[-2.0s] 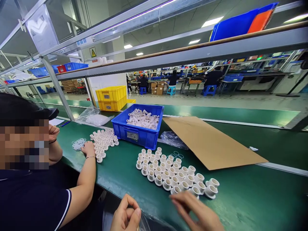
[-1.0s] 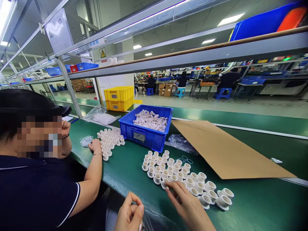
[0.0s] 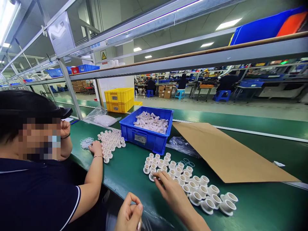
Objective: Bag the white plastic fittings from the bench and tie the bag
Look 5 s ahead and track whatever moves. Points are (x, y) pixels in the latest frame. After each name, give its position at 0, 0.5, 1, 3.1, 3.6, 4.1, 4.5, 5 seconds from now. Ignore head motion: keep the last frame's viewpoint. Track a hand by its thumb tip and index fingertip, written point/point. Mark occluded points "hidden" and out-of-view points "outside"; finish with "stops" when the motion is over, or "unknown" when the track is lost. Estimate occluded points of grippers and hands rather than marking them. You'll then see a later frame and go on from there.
clear plastic bag: (150, 223) (146, 221) (154, 219) (150, 223) (149, 219) (146, 220) stops
pair of white plastic fittings: hidden hidden (171, 178) (171, 178) (162, 175) hidden hidden hidden
left hand: (141, 201)/(140, 210) (138, 197)/(137, 206) (140, 199)/(139, 206) (146, 198)/(143, 207) (142, 196)/(140, 205) (140, 196)/(139, 204) (137, 195)/(137, 203) (137, 194)/(136, 201)
right hand: (155, 181)/(152, 182) (153, 175)/(150, 175) (175, 212)/(170, 209) unknown

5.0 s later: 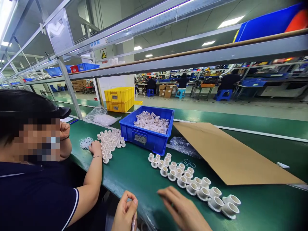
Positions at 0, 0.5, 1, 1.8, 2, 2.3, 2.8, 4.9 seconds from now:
clear plastic bag: (143, 223) (144, 222) (142, 222) outside outside outside outside hidden
pair of white plastic fittings: (187, 185) (187, 185) (187, 185) (151, 219) (141, 228) hidden hidden hidden
left hand: (137, 197)/(136, 204) (137, 198)/(136, 205) (136, 197)/(134, 203) (142, 193)/(139, 200) (143, 197)/(140, 202) (140, 196)/(137, 199) (139, 202)/(138, 207) unknown
right hand: (166, 192)/(160, 188) (169, 176)/(164, 175) (179, 200)/(172, 195) unknown

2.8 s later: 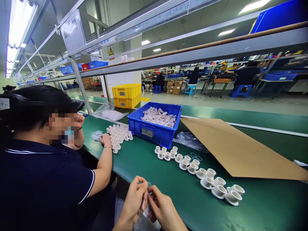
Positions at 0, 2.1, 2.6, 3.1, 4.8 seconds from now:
clear plastic bag: (146, 218) hidden (210, 217) (213, 215) (222, 218)
right hand: (146, 194)/(145, 200) (236, 191)/(225, 185) unknown

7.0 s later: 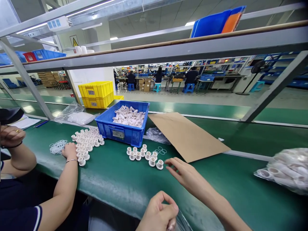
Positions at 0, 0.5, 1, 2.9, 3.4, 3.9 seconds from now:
clear plastic bag: (182, 224) (179, 223) (184, 229) outside hidden hidden
pair of white plastic fittings: (156, 163) (166, 169) hidden hidden hidden hidden
left hand: (179, 204)/(173, 207) (179, 204)/(170, 204) (185, 206)/(175, 205) (174, 215)/(168, 219) (119, 185)/(124, 182) (64, 135)/(73, 145)
right hand: (169, 168)/(167, 169) (170, 165)/(168, 167) (177, 202)/(174, 208) unknown

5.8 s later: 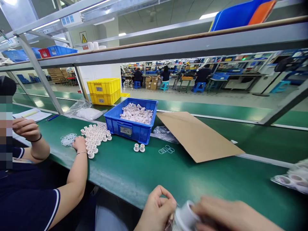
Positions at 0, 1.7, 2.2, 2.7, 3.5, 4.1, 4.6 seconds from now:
clear plastic bag: (174, 223) outside (189, 227) (205, 206) (196, 180) (191, 186) (184, 184)
left hand: (176, 197)/(170, 201) (172, 206)/(165, 210) unknown

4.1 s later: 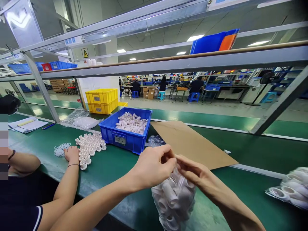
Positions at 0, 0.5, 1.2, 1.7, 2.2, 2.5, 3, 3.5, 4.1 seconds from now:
clear plastic bag: (174, 199) (169, 197) (170, 199) (173, 196) (177, 198) (184, 197) (182, 196) (182, 197) (179, 190)
left hand: (175, 161)/(176, 166) (186, 175)/(175, 155) (169, 167)/(172, 174) (176, 171)/(173, 169) (173, 167)/(170, 167) (179, 160)/(179, 163) (181, 163)/(183, 165) (179, 163)/(181, 163) (168, 163)/(170, 164)
right hand: (181, 169)/(168, 161) (173, 158)/(162, 158) (171, 163)/(165, 151) (183, 165)/(176, 172) (192, 170)/(179, 168) (198, 170)/(189, 173) (195, 174)/(184, 177) (198, 175)/(188, 179) (196, 181)/(183, 178)

